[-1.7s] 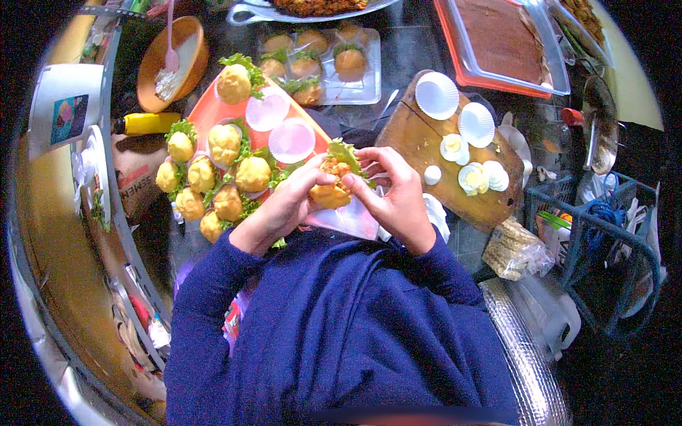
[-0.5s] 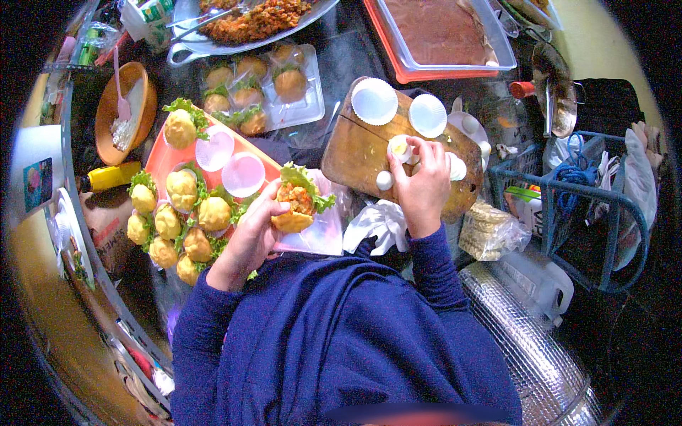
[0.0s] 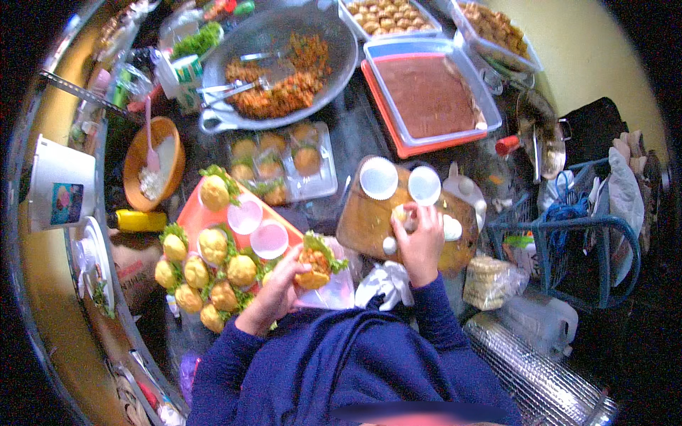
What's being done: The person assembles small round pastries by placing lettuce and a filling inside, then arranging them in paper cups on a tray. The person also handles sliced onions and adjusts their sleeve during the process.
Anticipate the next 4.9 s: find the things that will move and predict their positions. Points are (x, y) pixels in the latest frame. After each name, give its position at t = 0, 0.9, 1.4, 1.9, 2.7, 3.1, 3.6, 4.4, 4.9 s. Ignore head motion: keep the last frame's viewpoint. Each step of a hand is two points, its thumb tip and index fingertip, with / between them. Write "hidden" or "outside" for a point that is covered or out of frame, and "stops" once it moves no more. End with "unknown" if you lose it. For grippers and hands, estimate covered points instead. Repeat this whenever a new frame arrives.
boiled egg slice: (403, 214) (397, 215) (397, 214) (403, 209) (405, 200) (390, 198) (366, 215) (352, 225) (348, 228)
left hand: (308, 267)/(317, 243) (312, 259)/(318, 240) (310, 257)/(318, 240) (307, 255)/(316, 236) (307, 253)/(317, 238) (308, 250)/(317, 234) (307, 249)/(321, 242) (309, 251)/(320, 238) (307, 257)/(322, 243)
right hand: (396, 221)/(408, 210) (396, 218)/(400, 212) (396, 216)/(401, 211) (402, 211)/(406, 204) (404, 200)/(409, 195) (389, 203)/(393, 194) (364, 214)/(368, 207) (347, 229)/(352, 218) (349, 232)/(350, 218)

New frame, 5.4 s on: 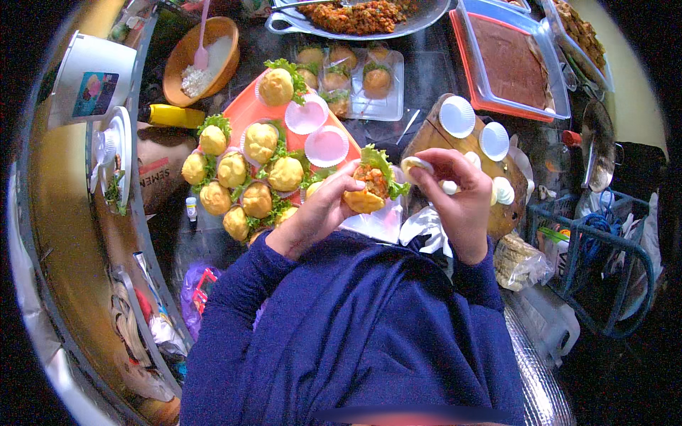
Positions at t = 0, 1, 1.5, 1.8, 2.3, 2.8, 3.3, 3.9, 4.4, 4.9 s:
filled pastry with lettuce: (365, 185) (362, 192) (364, 185) (367, 179) (372, 171) (358, 168) (344, 165) (332, 144) (324, 152) (324, 149)
boiled egg slice: (416, 165) (362, 176) hidden hidden hidden hidden hidden hidden hidden hidden
right hand: (417, 171)/(420, 157) (373, 183)/(372, 174) (379, 184)/(381, 166) (366, 209)/(381, 166) (374, 195)/(396, 160) (412, 169)/(422, 148) (342, 183)/(352, 145) (328, 158)/(345, 125) (324, 167)/(338, 132) (327, 158)/(341, 122)

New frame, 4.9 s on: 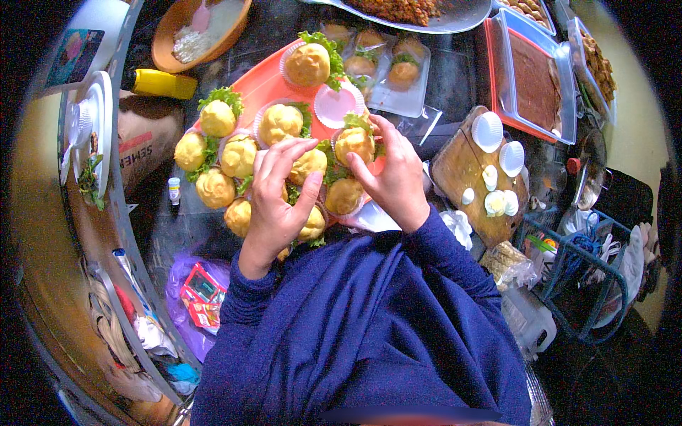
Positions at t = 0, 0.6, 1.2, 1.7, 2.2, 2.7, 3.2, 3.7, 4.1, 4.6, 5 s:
small clear plastic bag: (422, 126) (422, 126) (422, 126) (422, 126) (422, 126) (422, 126) (422, 126) (422, 126) (422, 126) (422, 126) (428, 144)
left hand: (316, 174)/(312, 144) (291, 177)/(286, 149) (276, 179)/(272, 152) (318, 184)/(317, 156) (260, 145)/(253, 118) (275, 151)/(270, 124) (385, 209)/(384, 192) (472, 235)/(482, 168) (458, 232)/(478, 178) (419, 252)/(404, 246) (403, 242)/(404, 239)
right hand: (354, 154)/(376, 117) (365, 159)/(370, 120) (384, 151)/(388, 131) (540, 173)/(550, 154) (509, 147)/(512, 135) (496, 159)/(496, 143) (452, 158)/(464, 130) (524, 234)/(530, 164) (568, 255)/(564, 198) (404, 129)/(404, 121) (388, 123)/(391, 110)

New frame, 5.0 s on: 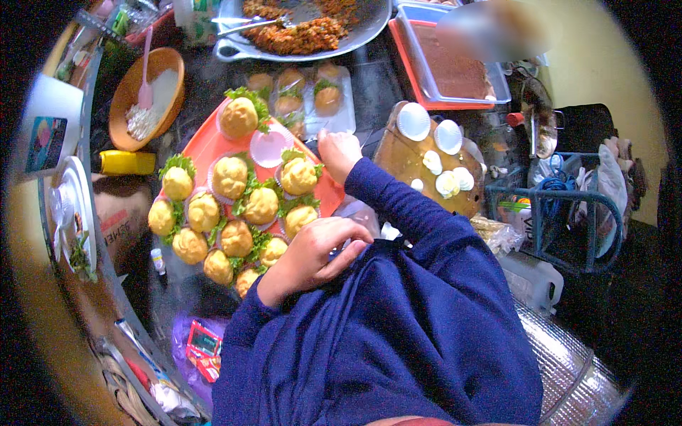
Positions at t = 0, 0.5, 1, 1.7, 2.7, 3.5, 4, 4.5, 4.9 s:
pastry with lettuce in paper cup: (161, 217) (161, 217) (161, 217) (161, 217) (161, 217) (161, 217) (161, 217) (161, 217) (172, 209)
small clear plastic bag: (364, 153) (376, 177) (388, 202) (342, 202) (318, 207) (259, 230) (220, 253) (177, 263) (180, 265)
left hand: (361, 246)/(362, 243) (330, 196)/(337, 156) (365, 216)/(379, 213) (256, 190)/(251, 187) (173, 170)/(160, 153) (276, 238)/(269, 235) (223, 245)/(222, 244) (191, 275)/(194, 273) (186, 284)/(190, 285)
right hand: (327, 148)/(327, 136) (344, 218)/(340, 176) (425, 169)/(425, 142) (381, 202)/(393, 193) (354, 204)/(361, 190) (279, 222)/(281, 203) (232, 242)/(231, 226) (160, 227)/(167, 216) (174, 227)/(168, 189)

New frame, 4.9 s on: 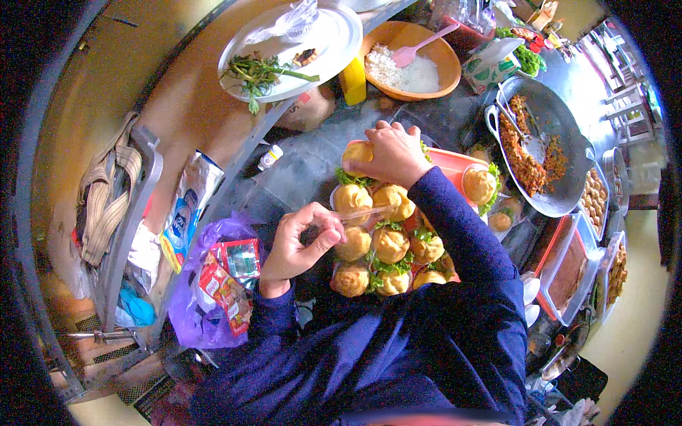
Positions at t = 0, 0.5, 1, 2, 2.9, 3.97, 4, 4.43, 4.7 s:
pastry with lettuce in paper cup: (358, 157) (357, 160) (352, 156) (461, 232) (472, 275) (479, 291) (477, 292) (470, 303) (471, 308)
small clear plastic bag: (362, 218) (362, 217) (368, 220) (423, 258) (439, 291) (449, 312) (449, 313) (446, 316) (446, 319)
left hand: (338, 231)/(332, 232) (339, 233)/(332, 230) (343, 236)/(336, 233) (420, 253)/(425, 236) (439, 275)/(439, 256) (452, 293)/(450, 287) (453, 293)/(450, 287) (457, 294)/(453, 285) (453, 301)/(449, 298)
right hand: (347, 170)/(369, 141) (349, 177)/(368, 148) (345, 173)/(362, 137) (468, 232)/(446, 205) (485, 280)/(467, 249) (491, 305)/(473, 264) (490, 306)/(472, 266) (478, 322)/(466, 281) (480, 326)/(468, 285)

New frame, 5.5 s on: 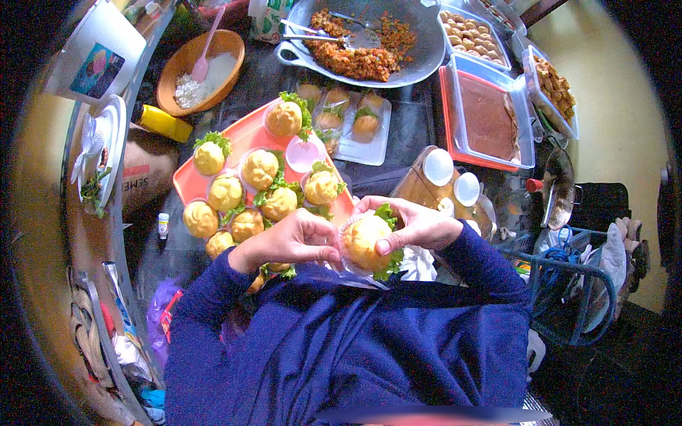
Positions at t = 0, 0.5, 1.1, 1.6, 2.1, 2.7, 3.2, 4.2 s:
pastry with lettuce in paper cup: (368, 242) (369, 254) (370, 253) (370, 247) (369, 237) (374, 233) (366, 227) (375, 210)
small clear plastic bag: (352, 268) (352, 271) (346, 265) (346, 261) (345, 259) (346, 245) (339, 240) (351, 253)
left hand: (336, 257)/(341, 255) (343, 252)/(340, 245) (342, 254)/(342, 256) (344, 256)/(341, 248) (347, 237)/(347, 214) (343, 224)/(332, 231) (334, 234)/(336, 233) (334, 248)/(335, 244)
right hand: (378, 254)/(351, 219) (371, 259)/(349, 232) (372, 264)/(349, 227) (375, 251)/(350, 223) (362, 255)/(356, 214) (378, 240)/(360, 207) (363, 230)/(350, 204) (376, 206)/(360, 184)

